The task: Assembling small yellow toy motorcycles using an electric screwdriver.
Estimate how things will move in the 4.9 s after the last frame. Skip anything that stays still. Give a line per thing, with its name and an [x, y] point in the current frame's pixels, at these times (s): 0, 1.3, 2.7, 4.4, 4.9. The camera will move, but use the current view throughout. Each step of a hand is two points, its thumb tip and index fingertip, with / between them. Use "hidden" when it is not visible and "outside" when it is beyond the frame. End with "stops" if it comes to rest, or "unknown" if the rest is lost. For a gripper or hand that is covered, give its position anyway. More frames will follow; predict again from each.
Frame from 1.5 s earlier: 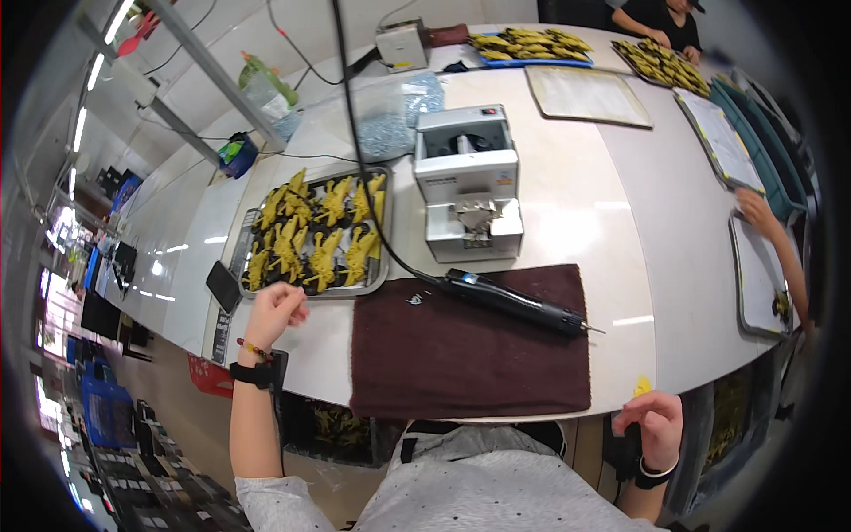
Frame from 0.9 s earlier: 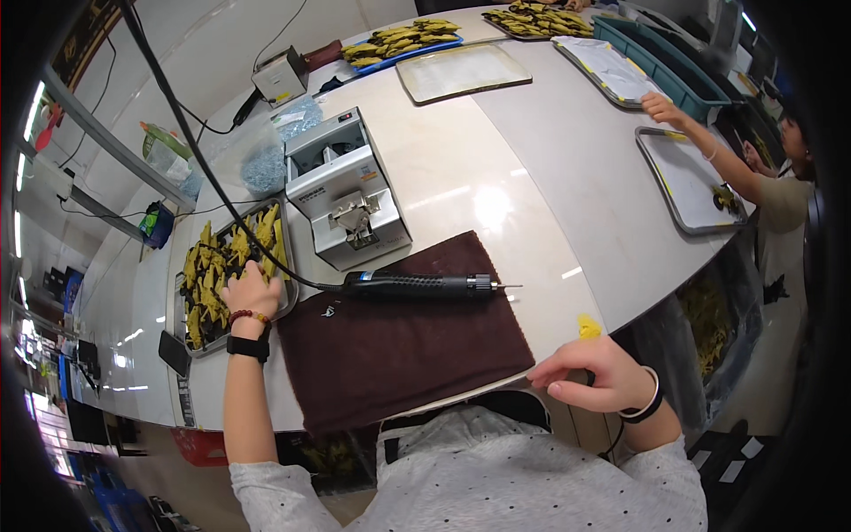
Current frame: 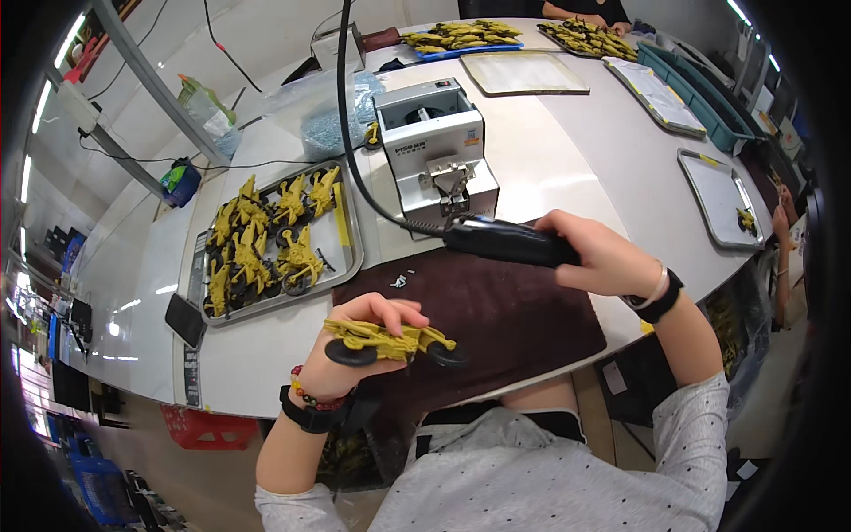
black electric screwdriver: [512, 242] [557, 104] [461, 117] [602, 259] [622, 274]
yellow toy motorcycle: [392, 343] [457, 321] [460, 320] [454, 311] [456, 310]
left hand: [408, 354]/[405, 328] [528, 379]/[511, 326] [524, 371]/[512, 327] [512, 382]/[495, 331] [494, 376]/[486, 330]
right hand: [562, 268]/[544, 234] [562, 48]/[555, 23] [428, 69]/[425, 51] [675, 233]/[680, 193] [694, 262]/[694, 217]

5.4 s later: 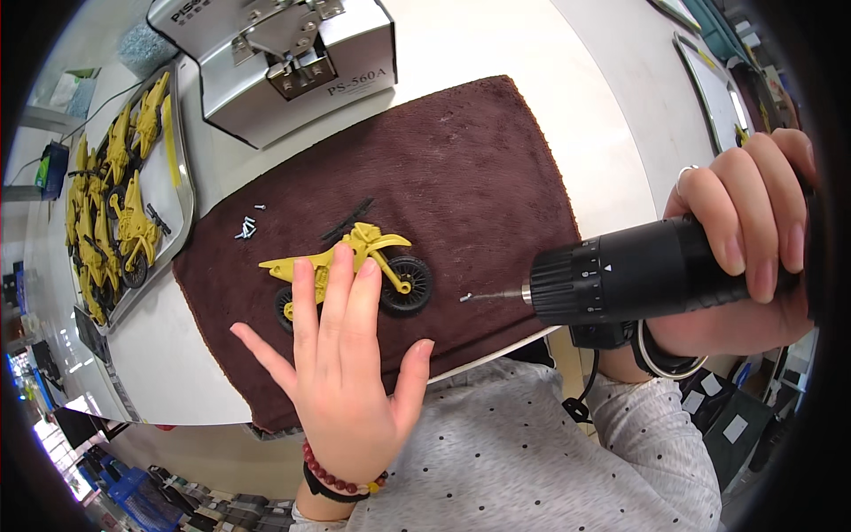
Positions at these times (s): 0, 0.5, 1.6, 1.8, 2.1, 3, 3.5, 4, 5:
black electric screwdriver: [665, 269] [652, 265] [557, 331] [548, 344] [570, 338] [703, 359] [692, 376] [696, 335] [560, 317]
yellow toy motorcycle: [342, 270] [324, 274] [338, 268] [334, 268] [331, 267] [325, 257] [325, 257] [335, 262] [340, 266]
small silver screw: [465, 298] [425, 300] [354, 291] [352, 300] [356, 297] hidden hidden [415, 300] hidden
left hand: [408, 345]/[370, 273] [307, 403]/[303, 328] [375, 362]/[399, 281] [376, 358]/[397, 280] [376, 351]/[397, 279] [387, 352]/[375, 334] [399, 359]/[391, 344] [383, 344]/[372, 264] [388, 347]/[402, 268]

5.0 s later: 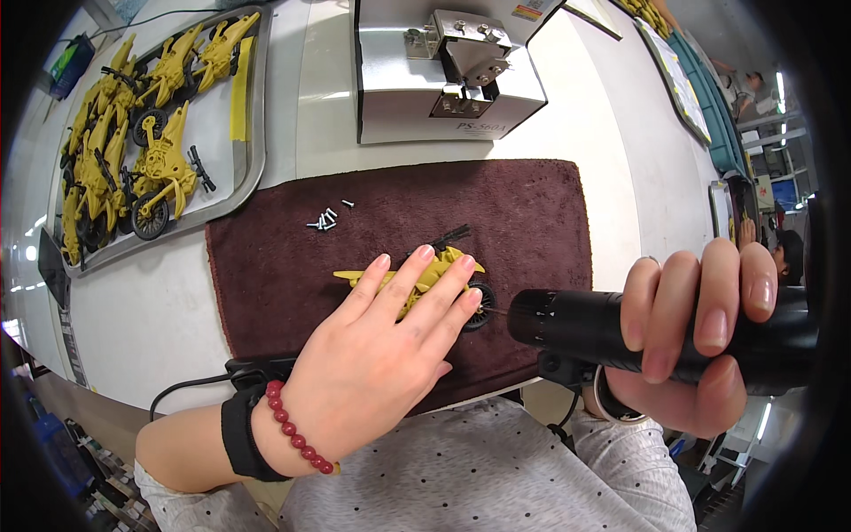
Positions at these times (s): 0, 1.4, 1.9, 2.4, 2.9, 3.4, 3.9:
black electric screwdriver: [658, 335] [745, 166] [681, 26] outside outside [698, 144] [664, 41]
left hand: [431, 367]/[473, 298] [458, 370]/[481, 297] [469, 377]/[481, 299] unknown

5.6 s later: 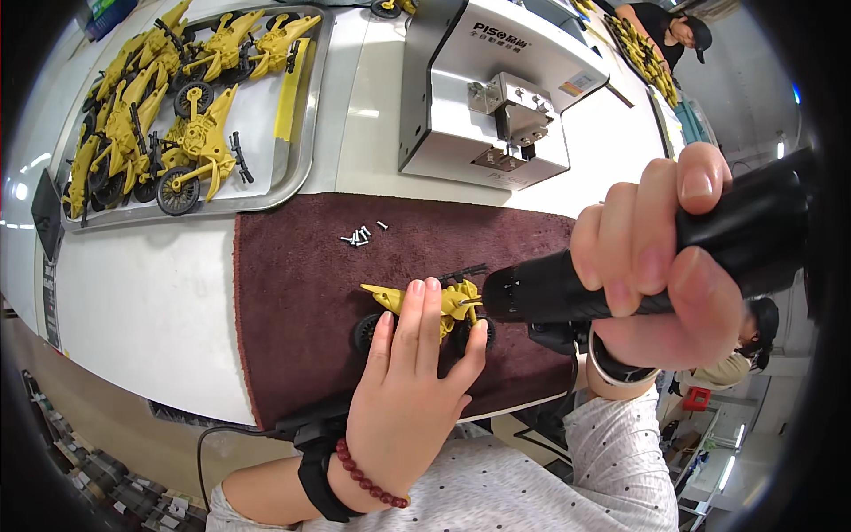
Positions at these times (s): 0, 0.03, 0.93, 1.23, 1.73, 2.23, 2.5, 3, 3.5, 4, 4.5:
black electric screwdriver: [645, 262] [644, 263] [659, 297] [701, 281] [734, 223] [720, 145] [708, 139] [703, 140] [699, 143] [691, 95] [682, 81]
left hand: [462, 397]/[483, 330] [462, 397]/[483, 330] [461, 394]/[484, 330] [462, 395]/[490, 329] [489, 480]/[512, 409] [496, 389]/[482, 321] [491, 386]/[449, 313] [490, 384]/[454, 313] unknown
right hand: [685, 291]/[700, 182] [679, 299]/[697, 181] [633, 341]/[662, 269] [778, 313]/[778, 200] [787, 213]/[776, 138] unknown

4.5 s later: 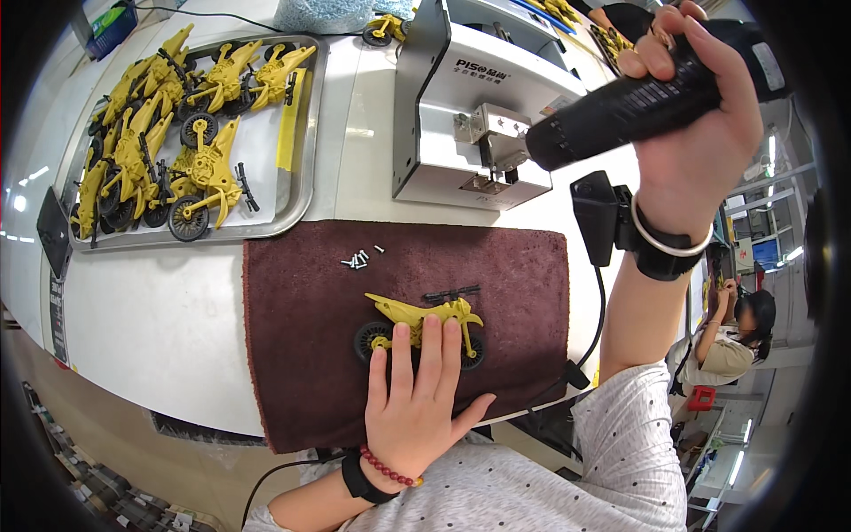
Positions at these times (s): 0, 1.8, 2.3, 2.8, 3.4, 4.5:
black electric screwdriver: [652, 100] [664, 140] [664, 143] [659, 145] [665, 182] [624, 303]
left hand: [484, 394]/[447, 330] [485, 395]/[448, 331] [485, 396]/[448, 331] [484, 395]/[447, 332] [485, 395]/[447, 332] [459, 434]/[435, 368]
right hand: [718, 46]/[708, 16] [746, 110]/[722, 51] [745, 113]/[721, 52] [747, 122]/[723, 60] [755, 202]/[755, 119] [755, 324]/[764, 239]

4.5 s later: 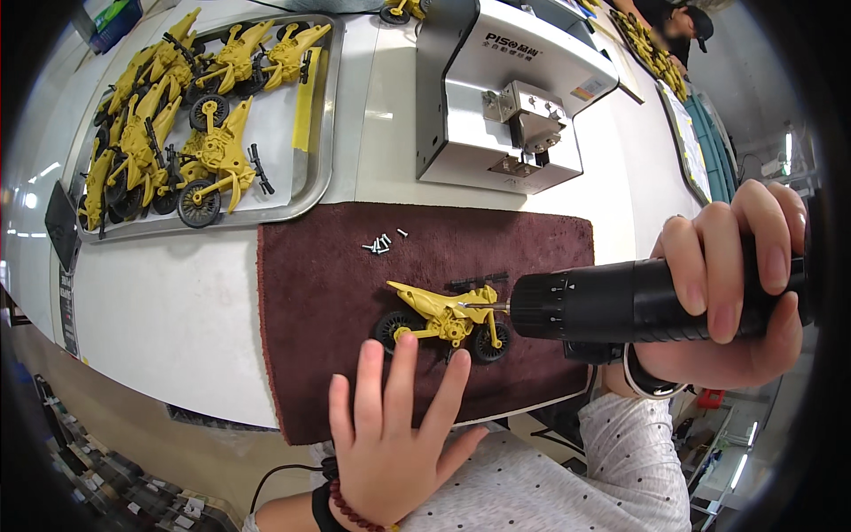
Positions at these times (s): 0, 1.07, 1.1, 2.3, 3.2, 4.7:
black electric screwdriver: [658, 299] [616, 338] [615, 339] [612, 374] [698, 139] [587, 251]
left hand: [478, 426]/[457, 358] [489, 408]/[452, 370] [489, 408]/[452, 370] [488, 407]/[469, 347] [481, 408]/[470, 328] [483, 401]/[472, 326]
right hand: [783, 331]/[794, 243] [695, 388]/[748, 295] [694, 390]/[748, 297] [635, 455]/[712, 391] unknown

